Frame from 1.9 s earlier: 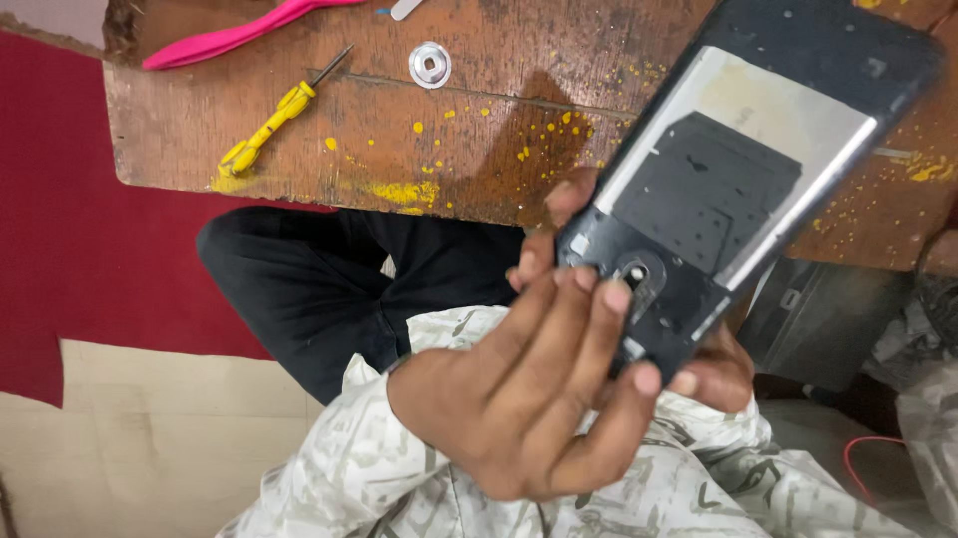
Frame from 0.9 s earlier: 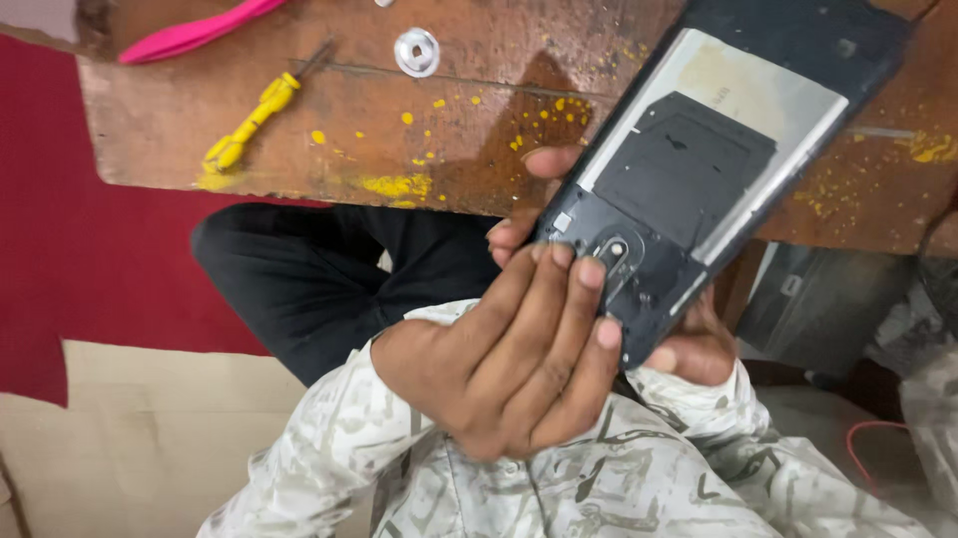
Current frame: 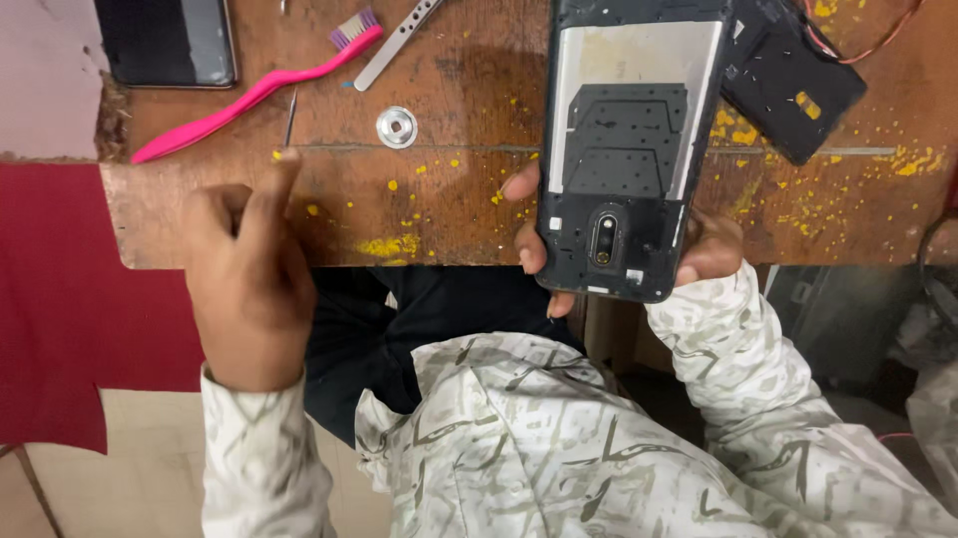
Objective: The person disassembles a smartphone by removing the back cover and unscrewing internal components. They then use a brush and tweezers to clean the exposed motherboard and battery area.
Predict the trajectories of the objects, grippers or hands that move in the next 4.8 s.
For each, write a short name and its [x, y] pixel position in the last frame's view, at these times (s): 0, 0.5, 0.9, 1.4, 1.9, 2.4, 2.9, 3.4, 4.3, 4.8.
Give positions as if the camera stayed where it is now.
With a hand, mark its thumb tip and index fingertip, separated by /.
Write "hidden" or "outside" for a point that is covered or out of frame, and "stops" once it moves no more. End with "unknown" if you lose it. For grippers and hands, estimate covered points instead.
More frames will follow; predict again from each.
smartphone body: [629, 127] [606, 137] [607, 135] [601, 143] [591, 139] [576, 136] [594, 133] [567, 147] [582, 143] [590, 137]
black phone inner frame with silver plate: [629, 127] [606, 137] [607, 135] [601, 143] [591, 139] [576, 136] [594, 133] [567, 147] [582, 143] [590, 137]
yellow screwdriver: [281, 154] [518, 332] [496, 372] [506, 345] [525, 287] [498, 281] hidden hidden hidden hidden
left hand: [277, 228]/[286, 158] [514, 439]/[517, 303] [494, 406]/[495, 362] [506, 356]/[508, 325] [495, 345]/[506, 270] [512, 302]/[477, 310] [509, 319]/[493, 311] [520, 337]/[501, 332] [556, 305]/[513, 327] [542, 349]/[517, 355]
right hand: [681, 274]/[553, 153] [660, 269]/[530, 165] [647, 268]/[540, 157] [637, 271]/[532, 156] [584, 284]/[528, 158] [560, 285]/[522, 157] [572, 229]/[537, 154] [562, 281]/[528, 149] [585, 247]/[537, 138] [578, 210]/[542, 151]

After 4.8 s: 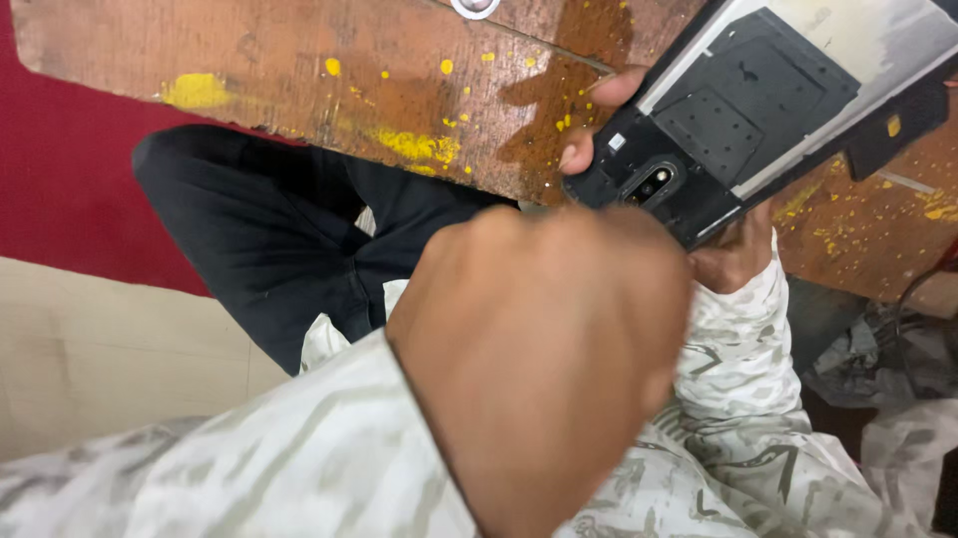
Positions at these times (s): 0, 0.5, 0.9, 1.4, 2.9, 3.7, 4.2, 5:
smartphone body: [763, 82] [759, 79] [756, 79] [748, 58] [714, 86] [742, 116] [761, 100] [746, 96]
black phone inner frame with silver plate: [763, 82] [759, 79] [756, 79] [748, 58] [714, 86] [742, 116] [761, 100] [746, 96]
yellow screwdriver: hidden hidden hidden hidden [647, 226] [636, 247] [636, 233] [635, 211]
left hand: [648, 335]/[611, 333] [658, 322]/[592, 312] [711, 283]/[673, 324] [628, 251]/[610, 246] [638, 264]/[658, 213] [619, 260]/[634, 213] [600, 252]/[603, 210] [636, 223]/[614, 199]
right hand: [739, 172]/[656, 86] [756, 180]/[674, 71] [746, 182]/[660, 79] [860, 148]/[691, 34] [839, 138]/[656, 86] [844, 174]/[694, 89] [860, 182]/[680, 85] [851, 175]/[694, 96]

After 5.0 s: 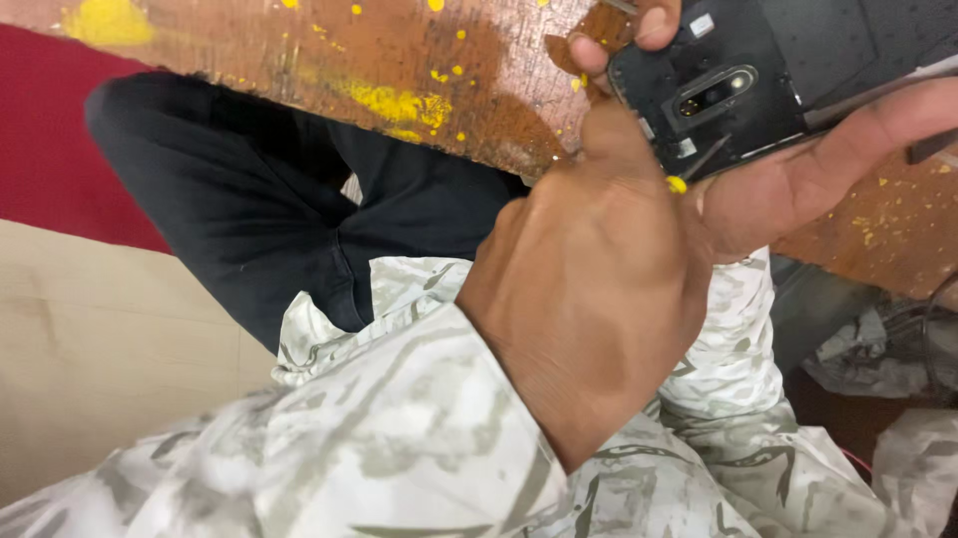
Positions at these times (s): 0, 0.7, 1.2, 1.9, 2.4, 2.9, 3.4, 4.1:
smartphone body: [816, 42] [831, 47] [888, 19] [881, 11] outside outside stops
black phone inner frame with silver plate: [816, 42] [831, 47] [888, 19] [881, 11] outside outside stops
left hand: [676, 200]/[650, 169] [704, 226]/[691, 217] [669, 245]/[647, 223] [660, 231]/[640, 217] [662, 200]/[635, 183] [669, 206]/[639, 198] [692, 202]/[651, 196] [666, 197]/[635, 196]
right hand: [931, 146]/[752, 40] [945, 144]/[755, 37] outside/[760, 16] outside/[750, 15] outside outside outside outside

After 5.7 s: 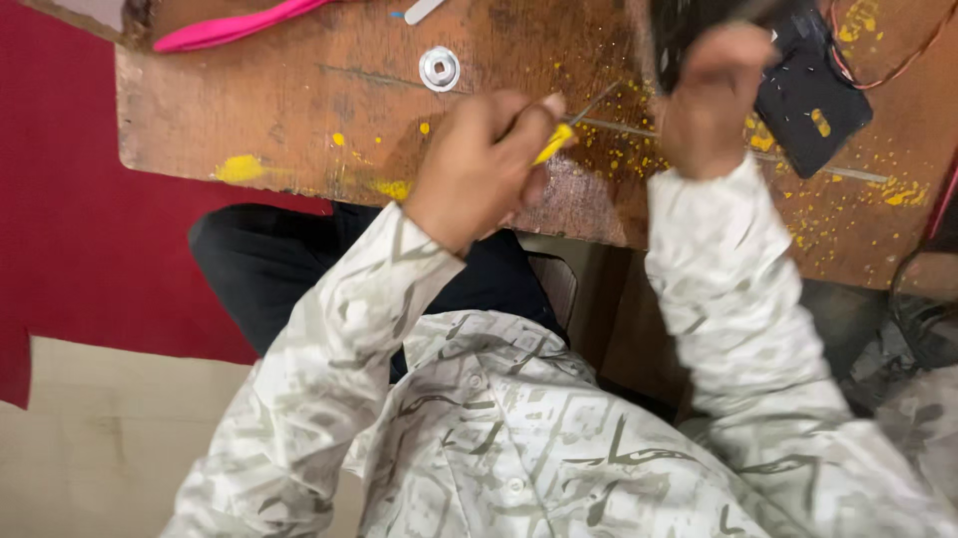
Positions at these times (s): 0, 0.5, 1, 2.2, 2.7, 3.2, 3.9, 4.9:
smartphone body: [696, 22] [618, 1] outside outside outside outside outside [791, 26]
black phone inner frame with silver plate: hidden hidden hidden outside outside outside outside [794, 16]
yellow screwdriver: [551, 145] [478, 113] [365, 62] [307, 59] stops
left hand: [555, 107]/[547, 154] [539, 115]/[566, 41] [438, 35]/outside [659, 138]/[699, 65] [650, 133]/[690, 24] [662, 131]/[706, 17] [688, 155]/[722, 91] [659, 185]/[713, 88]

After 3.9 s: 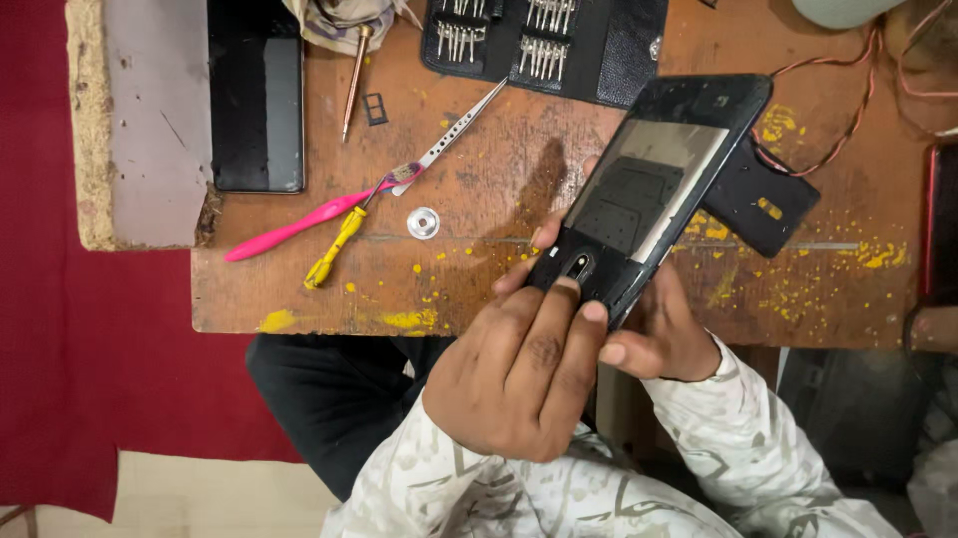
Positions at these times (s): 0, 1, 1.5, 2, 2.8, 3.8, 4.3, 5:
smartphone body: [651, 194] [636, 228] [624, 230] [629, 232] [632, 231] [652, 228] [620, 214] [630, 215]
black phone inner frame with silver plate: [648, 191] [635, 222] [624, 224] [629, 226] [623, 213] [643, 206] [629, 190] [533, 146]
left hand: [575, 331]/[579, 295] [564, 350]/[579, 289] [551, 352]/[562, 289] [567, 372]/[580, 305] [561, 323]/[573, 263] [564, 304]/[585, 244] [598, 263]/[619, 200] [472, 198]/[465, 168]
right hand: [604, 345]/[568, 215] [695, 345]/[598, 226] [660, 333]/[578, 225] [641, 352]/[571, 239] [603, 314]/[547, 240] [667, 237]/[706, 132] [645, 239]/[676, 131] [688, 229]/[658, 145]

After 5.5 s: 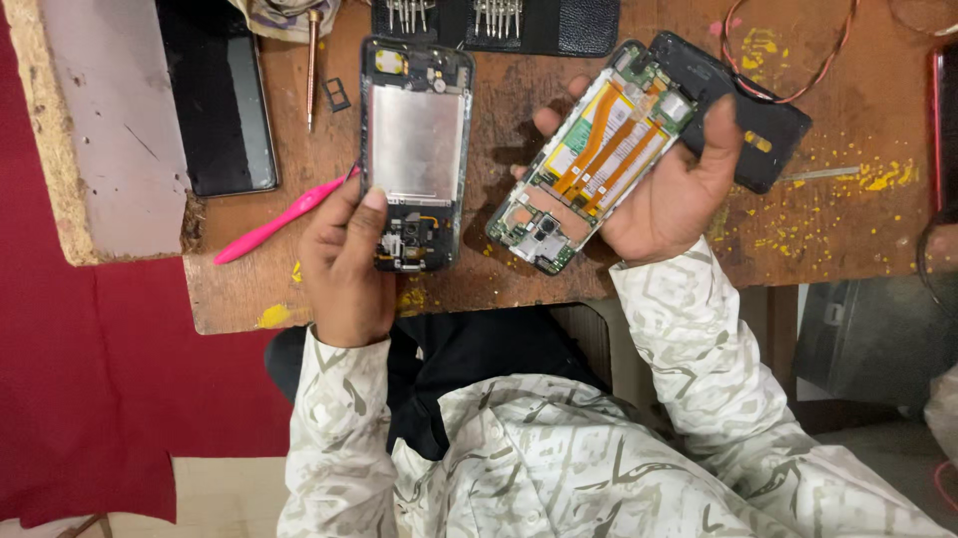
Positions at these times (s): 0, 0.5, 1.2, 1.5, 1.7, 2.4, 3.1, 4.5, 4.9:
smartphone body: [593, 157] [598, 155] [612, 153] [691, 139] [596, 230] [634, 131] [617, 120] [557, 230] [515, 239]
black phone inner frame with silver plate: [415, 152] [418, 140] [483, 79] [708, 9] [818, 9] [884, 115] [880, 48] [779, 164] [779, 164]
left hand: [375, 194]/[391, 169] [362, 187]/[392, 167] [405, 148]/[414, 102] [598, 111]/[595, 30] [682, 111]/[683, 33] [778, 191]/[778, 113] [868, 203]/[859, 113] [492, 333]/[466, 271] [404, 298]/[391, 243]
right hand: [735, 112]/[611, 84] [774, 104]/[617, 79] [765, 114]/[631, 69] [803, 76]/[679, 26] [790, 84]/[684, 38] [713, 110]/[648, 57] [668, 137]/[631, 50] [664, 238]/[603, 158] [788, 225]/[582, 183]

